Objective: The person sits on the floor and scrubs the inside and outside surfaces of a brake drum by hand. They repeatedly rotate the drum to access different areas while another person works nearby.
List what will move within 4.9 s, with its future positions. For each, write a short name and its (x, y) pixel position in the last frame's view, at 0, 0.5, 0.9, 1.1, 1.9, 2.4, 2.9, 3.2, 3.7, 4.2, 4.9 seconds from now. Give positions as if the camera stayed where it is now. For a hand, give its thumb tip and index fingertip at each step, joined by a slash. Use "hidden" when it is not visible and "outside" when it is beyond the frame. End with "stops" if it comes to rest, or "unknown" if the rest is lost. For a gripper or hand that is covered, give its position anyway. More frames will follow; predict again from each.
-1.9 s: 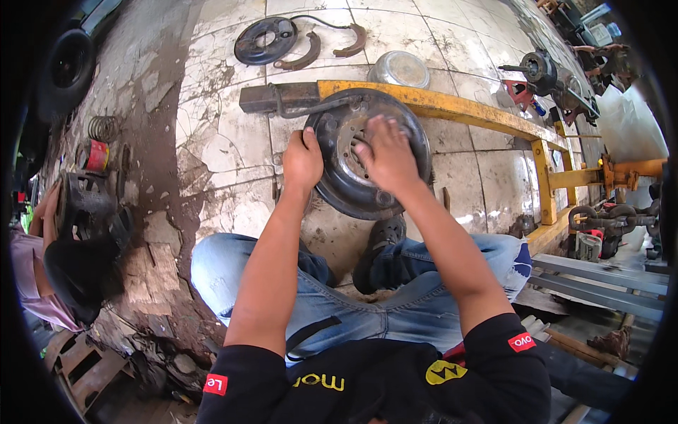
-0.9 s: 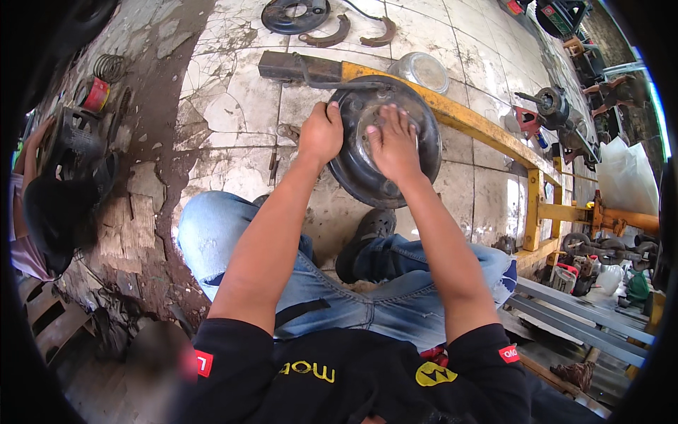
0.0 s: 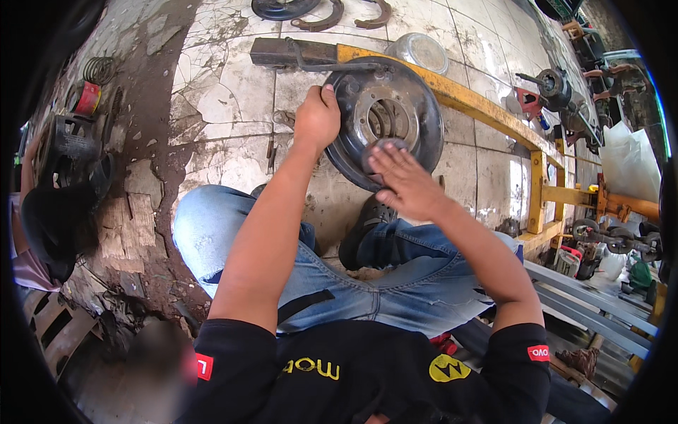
small brown sandpaper piece: (386, 151) (386, 151) (408, 138) (389, 150) (369, 135) (408, 105) (400, 112) (403, 157) (372, 108) (416, 135) (385, 98)
right hand: (379, 191)/(377, 153) (379, 183)/(390, 145) (383, 177)/(398, 141) (374, 189)/(383, 149) (355, 173)/(359, 138) (383, 121)/(403, 103) (383, 118)/(406, 104) (368, 171)/(393, 146) (346, 133)/(363, 105) (393, 161)/(409, 131) (365, 118)/(379, 92)

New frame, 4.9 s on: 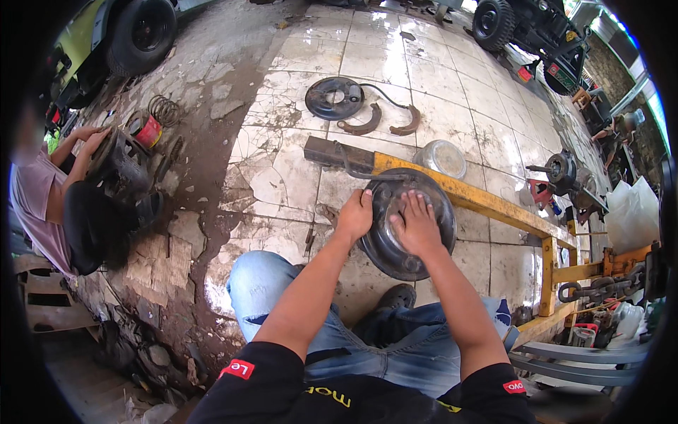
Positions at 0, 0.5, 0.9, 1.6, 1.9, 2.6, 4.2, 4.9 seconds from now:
small brown sandpaper piece: (409, 201) (417, 247) (398, 232) (397, 229) (429, 244) hidden (450, 241) (395, 221)
left hand: (367, 190)/(364, 195) (370, 190)/(366, 197) (364, 189)/(361, 193) (363, 188)/(360, 192) (365, 189)/(361, 194) (366, 187)/(363, 193) (358, 192)/(354, 183) (366, 194)/(360, 188)
right hand: (392, 218)/(405, 196) (400, 266)/(413, 243) (381, 261)/(390, 232) (378, 260)/(392, 230) (410, 269)/(421, 241) unknown

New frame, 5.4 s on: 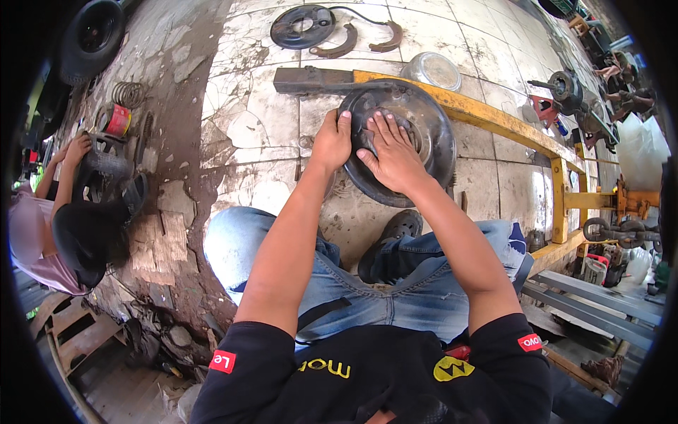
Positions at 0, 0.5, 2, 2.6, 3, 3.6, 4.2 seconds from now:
small brown sandpaper piece: (381, 127) hidden (389, 120) (387, 124) (378, 135) (393, 117) (390, 116)

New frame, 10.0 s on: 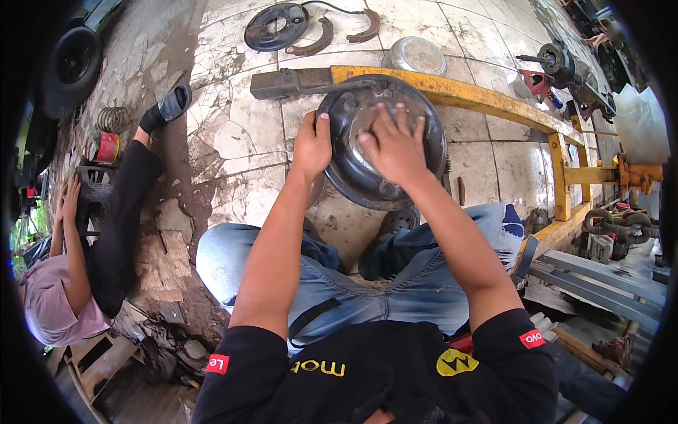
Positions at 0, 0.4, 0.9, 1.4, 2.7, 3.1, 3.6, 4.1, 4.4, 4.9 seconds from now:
small brown sandpaper piece: (381, 116) (402, 120) (390, 122) (389, 116) (377, 114) (380, 120) (389, 124) (401, 115) (405, 108) (412, 106)
right hand: (360, 136)/(377, 111) (380, 128)/(400, 108) (370, 128)/(395, 107) (365, 125)/(388, 104) (358, 123)/(381, 102) (360, 127)/(384, 105) (372, 136)/(390, 110) (386, 126)/(396, 105) (387, 116)/(396, 97) (406, 114)/(410, 98)

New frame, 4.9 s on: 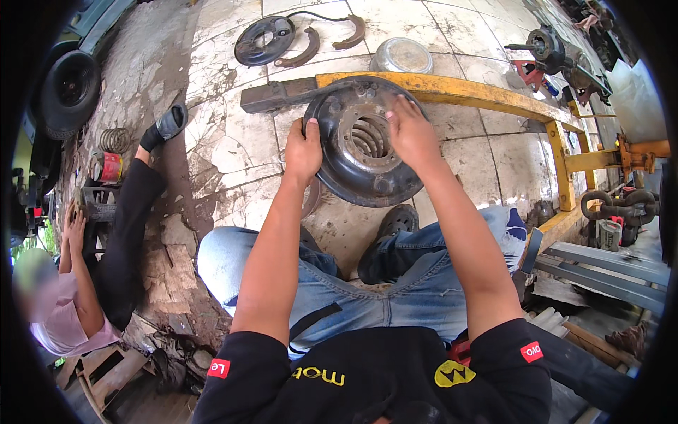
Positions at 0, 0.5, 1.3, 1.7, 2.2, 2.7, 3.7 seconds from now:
small brown sandpaper piece: (395, 106) (386, 109) (382, 115) (353, 122) (354, 130) (357, 119) (351, 133)
right hand: (389, 115)/(393, 99) (366, 122)/(384, 101) (366, 128)/(381, 105) (343, 138)/(354, 113) (345, 152)/(348, 123) (344, 144)/(352, 117) (336, 154)/(350, 122)

